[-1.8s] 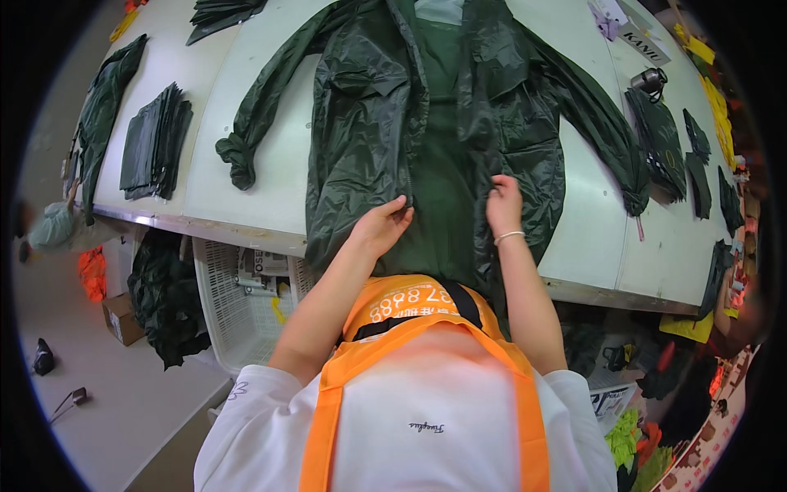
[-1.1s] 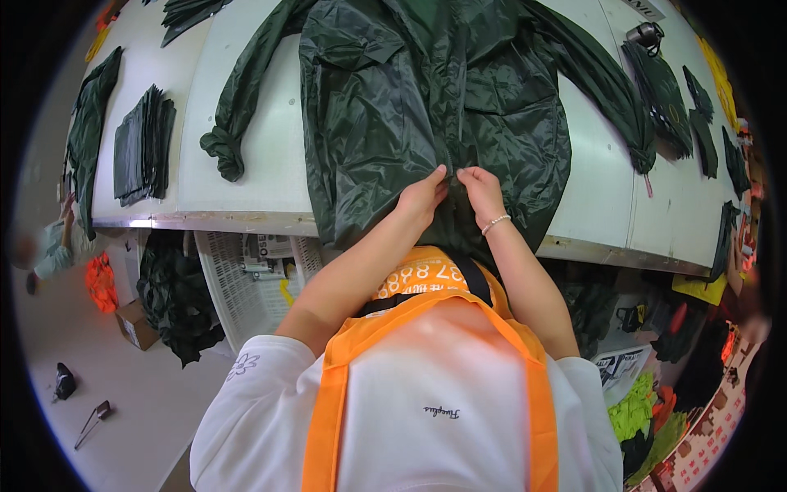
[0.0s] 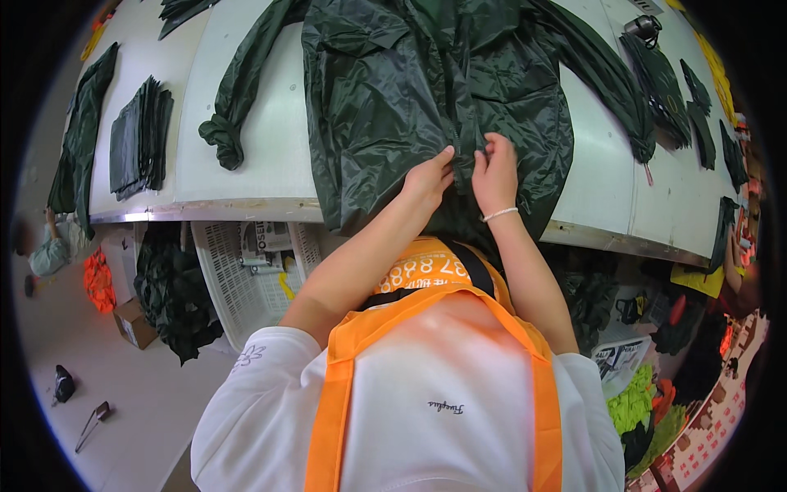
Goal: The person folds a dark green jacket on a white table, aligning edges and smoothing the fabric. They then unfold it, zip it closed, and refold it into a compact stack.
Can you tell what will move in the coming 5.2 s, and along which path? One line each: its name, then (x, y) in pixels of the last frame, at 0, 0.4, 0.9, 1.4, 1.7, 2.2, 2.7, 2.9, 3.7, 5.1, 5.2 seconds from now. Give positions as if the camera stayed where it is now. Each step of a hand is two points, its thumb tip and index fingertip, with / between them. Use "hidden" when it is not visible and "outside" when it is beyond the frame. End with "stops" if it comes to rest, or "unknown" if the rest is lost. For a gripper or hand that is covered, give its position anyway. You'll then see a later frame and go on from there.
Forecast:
dark green jacket: (437, 98) (439, 100) (439, 101) (439, 104) (439, 106) (440, 112) (441, 98) (437, 97) (424, 117) (436, 75) (432, 79)
left hand: (450, 146)/(454, 150) (453, 147)/(454, 151) (452, 148)/(455, 152) (440, 168)/(441, 170) (442, 170)/(444, 172) (444, 173)/(445, 174) (437, 195)/(443, 201) (431, 228)/(435, 237) (423, 166)/(414, 162) outside/(313, 2) outside/(321, 6)
right hand: (477, 149)/(483, 142) (458, 180)/(466, 179) (460, 188)/(461, 193) (461, 181)/(459, 183) (454, 182)/(454, 183) (453, 181)/(453, 182) (448, 193)/(451, 190) (447, 179)/(442, 171) (443, 176)/(444, 174) outside outside

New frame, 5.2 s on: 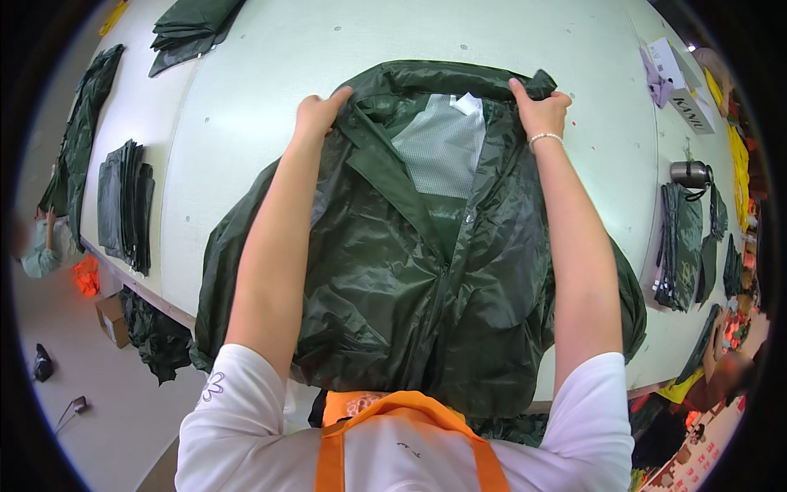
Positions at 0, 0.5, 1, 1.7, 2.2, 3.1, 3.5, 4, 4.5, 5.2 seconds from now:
dark green jacket: (433, 246) (438, 241) (429, 249) (435, 243) (437, 233) (433, 235) (475, 251) (460, 264) (469, 241) (485, 234)
pink-handled thread snips: hidden hidden hidden hidden hidden hidden hidden (624, 353) (634, 259) (595, 111)
left hand: (347, 92)/(323, 97) (461, 56)/(446, 48) (433, 216)/(437, 177) (427, 171)/(422, 141) (452, 106)/(424, 111) (430, 87)/(432, 93) (487, 64)/(476, 27) (481, 60)/(471, 64) (500, 67)/(496, 71) (518, 81)/(518, 62)
right hand: (518, 86)/(558, 98) (525, 71)/(524, 64) (458, 269)/(464, 260) (473, 102)/(477, 98) (465, 108)/(471, 108) (444, 108)/(450, 112) (633, 245)/(634, 245) (628, 356)/(632, 352) (625, 275)/(629, 264) (549, 107)/(561, 102)

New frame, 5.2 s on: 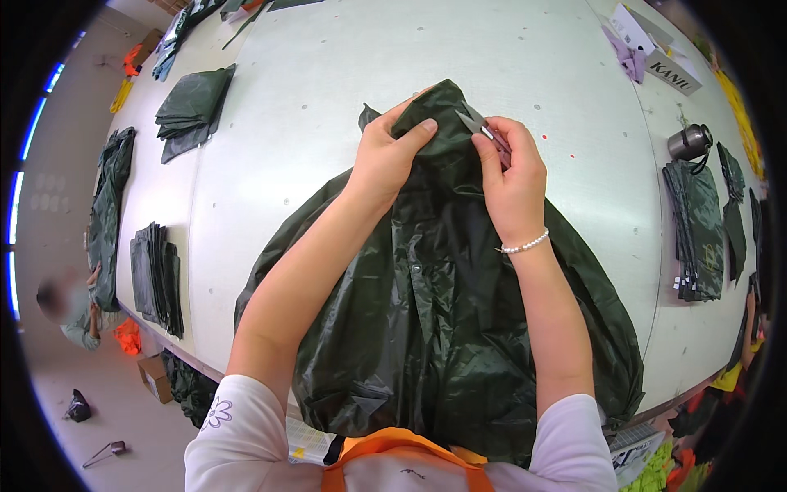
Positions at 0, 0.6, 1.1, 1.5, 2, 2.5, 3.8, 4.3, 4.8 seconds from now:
dark green jacket: (437, 283) (436, 286) (425, 305) (424, 304) (421, 301) (415, 312) (431, 287) (430, 298) (434, 320)
pink-handled thread snips: (484, 129) (549, 140) (643, 247) stops
left hand: (434, 123)/(437, 100) (392, 124)/(380, 96) (393, 282)/(385, 283) (416, 257)/(408, 266) (409, 253)/(413, 265) (334, 357)/(316, 332) (434, 280)/(428, 292) (410, 335)/(399, 335) (428, 376)/(414, 388)
right hand: (476, 136)/(489, 125) (555, 151)/(560, 147) (566, 236)/(574, 224) (427, 275)/(433, 258) (416, 266)/(423, 263) (489, 370)/(513, 342) (428, 297)/(439, 293) (429, 289)/(439, 283) (437, 393)/(441, 389)

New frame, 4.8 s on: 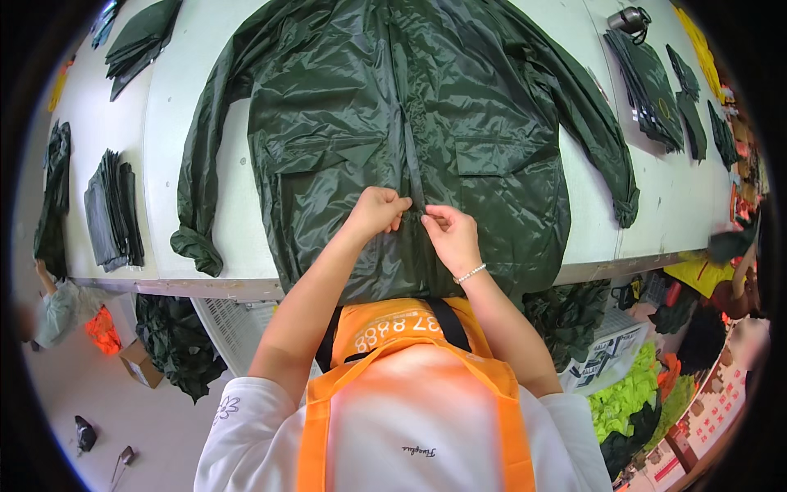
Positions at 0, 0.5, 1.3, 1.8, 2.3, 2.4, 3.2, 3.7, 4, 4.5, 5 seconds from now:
dark green jacket: (406, 135) (412, 114) (402, 109) (407, 145) (409, 150) (408, 150) (400, 127) (397, 146) (395, 154) (370, 152) (356, 152)
pink-handled thread snips: (595, 82) (595, 82) hidden hidden hidden hidden hidden (588, 78) (603, 75) (343, 187) (352, 176)
left hand: (411, 199)/(398, 216) (410, 198)/(405, 211) (354, 219)/(332, 188) (400, 239)/(377, 239) (411, 253)/(401, 266) (412, 251)/(404, 266) (369, 271)/(356, 242) (374, 283)/(355, 255) (362, 284)/(343, 257) (274, 196)/(264, 176) (331, 173)/(335, 157)
right hand: (424, 214)/(427, 211) (407, 213)/(411, 208) (487, 201)/(521, 174) (429, 246)/(440, 241) (419, 270)/(421, 265) (415, 270)/(418, 267) (591, 116)/(596, 109) (591, 83)/(593, 81) (587, 76)/(591, 74) (353, 183)/(338, 171) (356, 174)/(349, 164)

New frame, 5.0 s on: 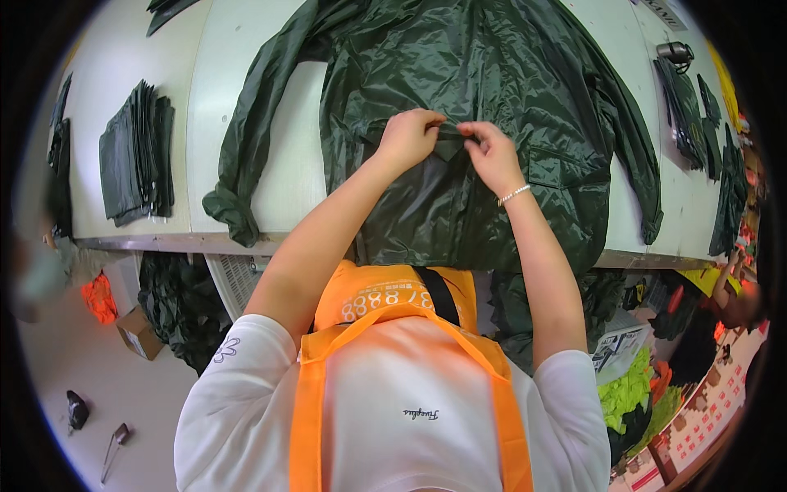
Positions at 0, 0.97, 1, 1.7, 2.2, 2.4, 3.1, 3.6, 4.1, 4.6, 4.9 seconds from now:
dark green jacket: (467, 117) (469, 112) (469, 112) (460, 110) (467, 108) (465, 111) (457, 121) (444, 116) (450, 113) stops
pink-handled thread snips: (473, 138) (481, 126) (481, 126) (476, 127) (490, 100) (489, 103) (388, 173) (385, 167) (401, 158) (425, 126) (431, 121)
left hand: (436, 132)/(439, 117) (460, 129)/(458, 124) (460, 129)/(458, 125) (438, 155)/(437, 124) (375, 108)/(357, 114) (365, 122)/(348, 126) (362, 178)/(357, 179) (360, 177)/(358, 170) (366, 156)/(367, 149) (342, 143)/(339, 138) (368, 147)/(358, 133)
right hand: (464, 138)/(459, 126) (479, 132)/(490, 129) (479, 132)/(490, 129) (456, 126)/(459, 125) (469, 102)/(470, 106) (471, 101)/(470, 99) (382, 181)/(394, 164) (384, 175)/(396, 163) (392, 162)/(404, 155) (416, 130)/(426, 124) (418, 135)/(427, 114)

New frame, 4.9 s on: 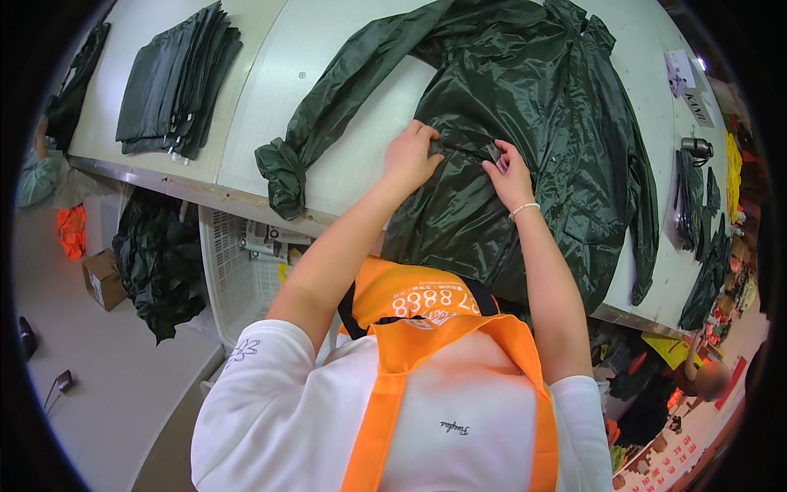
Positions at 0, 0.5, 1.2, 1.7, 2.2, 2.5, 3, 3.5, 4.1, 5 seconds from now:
dark green jacket: (523, 150) (529, 152) (526, 147) (535, 161) (525, 172) (521, 173) (522, 170) (513, 158) (519, 159) (522, 167)
pink-handled thread snips: (498, 154) (484, 157) (460, 146) (492, 229) (497, 235) (495, 232) (489, 224) (422, 196) (453, 194) (532, 156)
left hand: (440, 158)/(435, 141) (453, 134)/(445, 128) (457, 128)/(448, 132) (410, 212)/(391, 214) (375, 196)/(358, 190) (414, 207)/(403, 204) (400, 192)/(393, 195) (402, 188)/(398, 193) (409, 186)/(401, 183) (316, 262)/(307, 267)
right hand: (484, 162)/(496, 146) (476, 160)/(489, 152) (459, 149)/(468, 145) (487, 233)/(498, 219) (489, 238)/(501, 221) (489, 236)/(500, 220) (480, 228)/(490, 213) (423, 203)/(434, 195) (451, 202)/(459, 194) (522, 162)/(517, 148)

